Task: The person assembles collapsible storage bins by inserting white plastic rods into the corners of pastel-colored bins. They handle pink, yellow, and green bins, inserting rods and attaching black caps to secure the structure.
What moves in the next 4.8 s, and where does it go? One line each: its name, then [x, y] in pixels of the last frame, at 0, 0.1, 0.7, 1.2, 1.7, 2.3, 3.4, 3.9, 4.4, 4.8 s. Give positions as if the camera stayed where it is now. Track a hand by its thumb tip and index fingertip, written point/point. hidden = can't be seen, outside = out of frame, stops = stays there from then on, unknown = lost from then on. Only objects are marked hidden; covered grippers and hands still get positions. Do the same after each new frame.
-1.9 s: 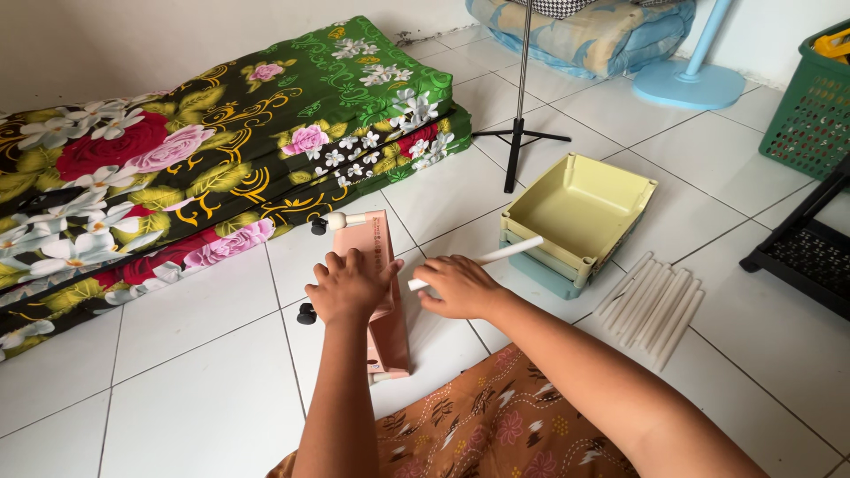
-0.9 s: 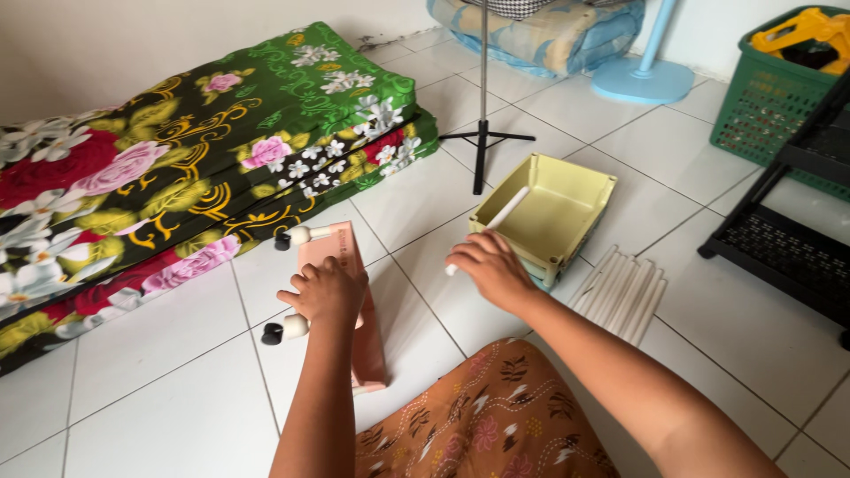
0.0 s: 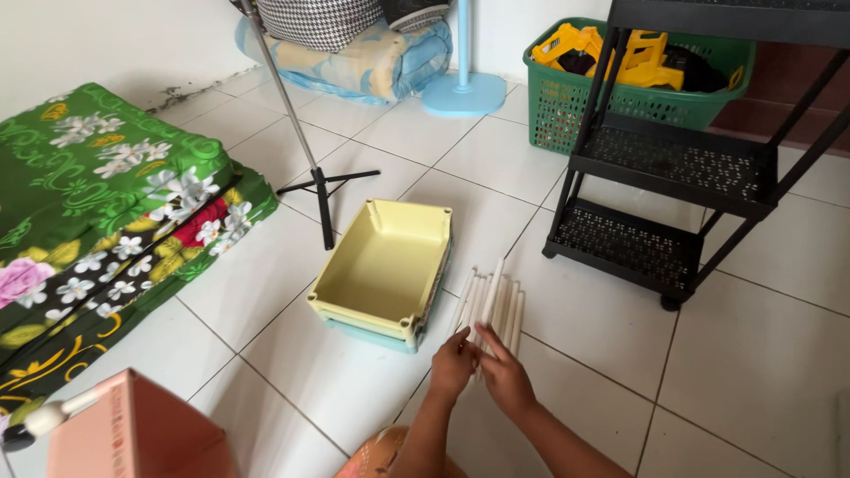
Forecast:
pink plastic bin: [133, 436] [133, 436] [133, 436] [133, 436] [133, 436] outside outside outside outside outside
black caster wheel: [16, 437] [16, 437] [16, 437] [16, 437] [16, 437] [16, 437] [186, 400] [190, 395] stops
left hand: [471, 345]/[468, 329] [478, 347]/[472, 331] [481, 376]/[483, 357] [477, 378]/[477, 365] [432, 368]/[431, 353] outside/[91, 456] outside outside outside outside
right hand: [487, 359]/[473, 351] [489, 362]/[475, 349] [479, 373]/[493, 341] [472, 376]/[482, 346] [428, 368]/[428, 330] [244, 448]/[225, 399] [184, 438]/[222, 431] [181, 436]/[221, 430] [186, 435]/[225, 430] [190, 434]/[224, 432]

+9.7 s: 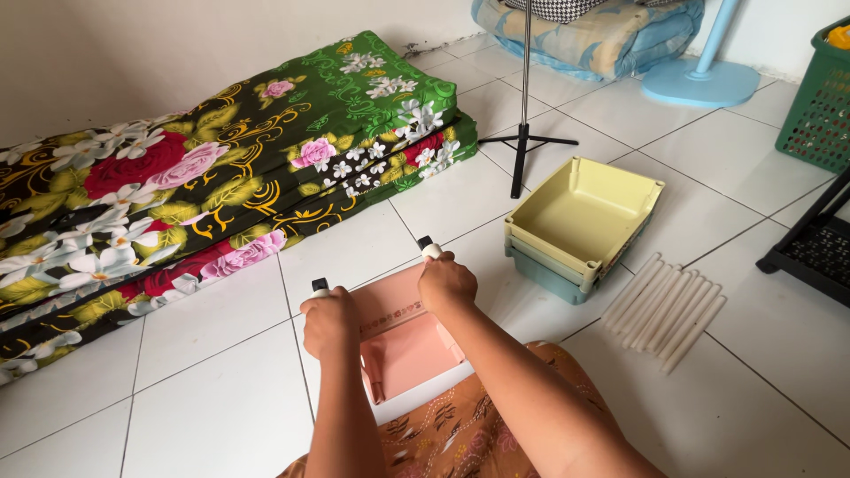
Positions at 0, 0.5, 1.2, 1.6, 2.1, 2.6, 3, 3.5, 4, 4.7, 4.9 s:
pink plastic bin: [397, 332] [397, 331] [398, 332] [398, 331] [398, 332] [397, 331] [396, 332] [397, 330] [406, 326] [413, 322] [415, 322]
left hand: [331, 292]/[320, 313] [333, 291]/[321, 313] [335, 294]/[305, 291] [335, 292]/[305, 295] [337, 290]/[305, 314] [329, 286]/[316, 310] [324, 284]/[321, 312] [327, 286]/[315, 310] [338, 294]/[335, 317] stops
right hand: [430, 257]/[447, 269] [430, 258]/[447, 270] [429, 259]/[446, 271] [429, 259]/[446, 270] [430, 258]/[446, 270] [430, 259]/[446, 272] [428, 259]/[446, 272] [423, 259]/[438, 227] [365, 327]/[367, 289] [343, 351]/[357, 288] [343, 349]/[355, 288]

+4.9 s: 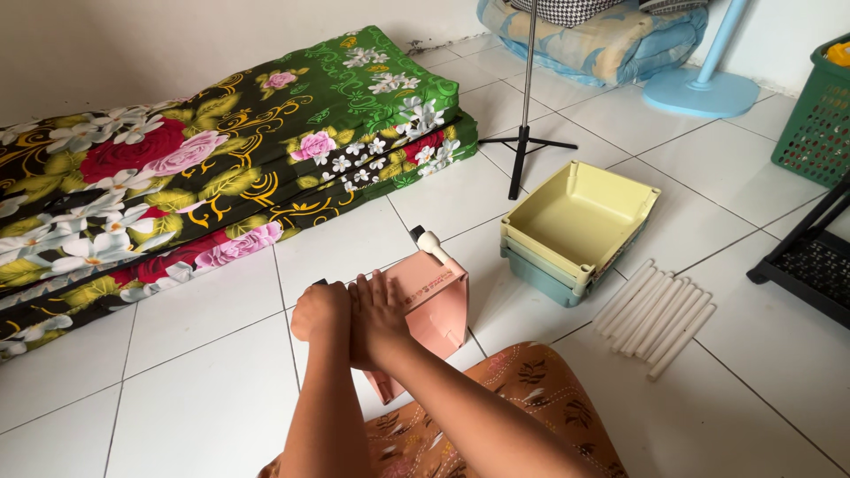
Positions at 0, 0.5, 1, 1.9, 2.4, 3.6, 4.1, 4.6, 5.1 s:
black caster wheel: [320, 283] [321, 282] [322, 281] [321, 277] [321, 278] [318, 267] [323, 261] [322, 253] [388, 227]
left hand: [332, 289]/[327, 303] [331, 285]/[331, 303] [333, 285]/[332, 302] [335, 277]/[319, 281] [328, 280]/[320, 283] [328, 266]/[318, 279] [336, 259]/[322, 264] [334, 250]/[322, 250] [399, 232]/[384, 219]
right hand: [338, 340]/[352, 279] [339, 336]/[352, 281] [341, 336]/[354, 281] [337, 341]/[351, 277] [337, 342]/[353, 279] [348, 347]/[353, 284] [345, 346]/[353, 281] [370, 346]/[371, 279] [436, 425]/[385, 434]

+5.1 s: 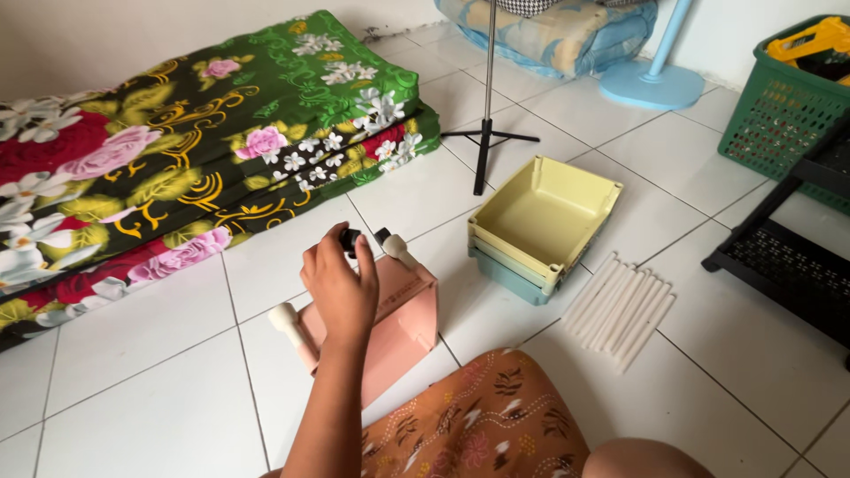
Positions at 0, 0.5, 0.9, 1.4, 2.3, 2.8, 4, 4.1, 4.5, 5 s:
pink plastic bin: [379, 325] [379, 325] [379, 325] [379, 325] [379, 325] [338, 299] [347, 301] stops
black caster wheel: [349, 240] [440, 226] [589, 259] [668, 357] [662, 376] stops
black caster wheel: [382, 236] [382, 236] [382, 236] [382, 236] [382, 236] [387, 299] [379, 310] [380, 310] stops
left hand: [363, 239]/[345, 225] [446, 242]/[433, 215] [577, 280]/[565, 246] [608, 326]/[609, 305] [425, 272]/[383, 240] [350, 316]/[363, 281] [345, 291]/[346, 264] stops
right hand: outside [471, 351]/[470, 283] [565, 278]/[569, 257] [650, 357]/[665, 353] [460, 265]/[468, 237] [373, 315]/[371, 284] [374, 323]/[367, 306] [374, 323]/[367, 306] [375, 312]/[368, 304] [375, 300]/[379, 304]

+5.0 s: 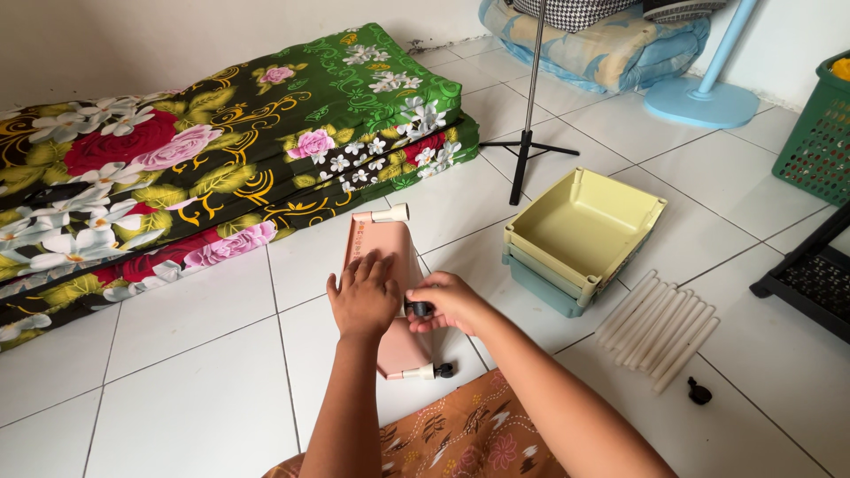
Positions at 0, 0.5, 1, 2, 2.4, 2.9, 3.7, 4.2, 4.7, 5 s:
left hand: [385, 282]/[387, 257] [385, 280]/[386, 257] [385, 280]/[386, 256] [386, 279]/[388, 256] [386, 279]/[389, 256] [385, 278]/[389, 256] [385, 272]/[388, 261] [352, 267]/[351, 283] [352, 265]/[357, 280] [354, 266]/[361, 277]
right hand: [412, 293]/[415, 297] [408, 319]/[407, 292] [407, 314]/[403, 296] [409, 314]/[404, 298] [408, 314]/[403, 297] [409, 303]/[410, 291] [390, 330]/[405, 300] [394, 326]/[416, 299] [396, 323]/[422, 311] [394, 319]/[427, 320]

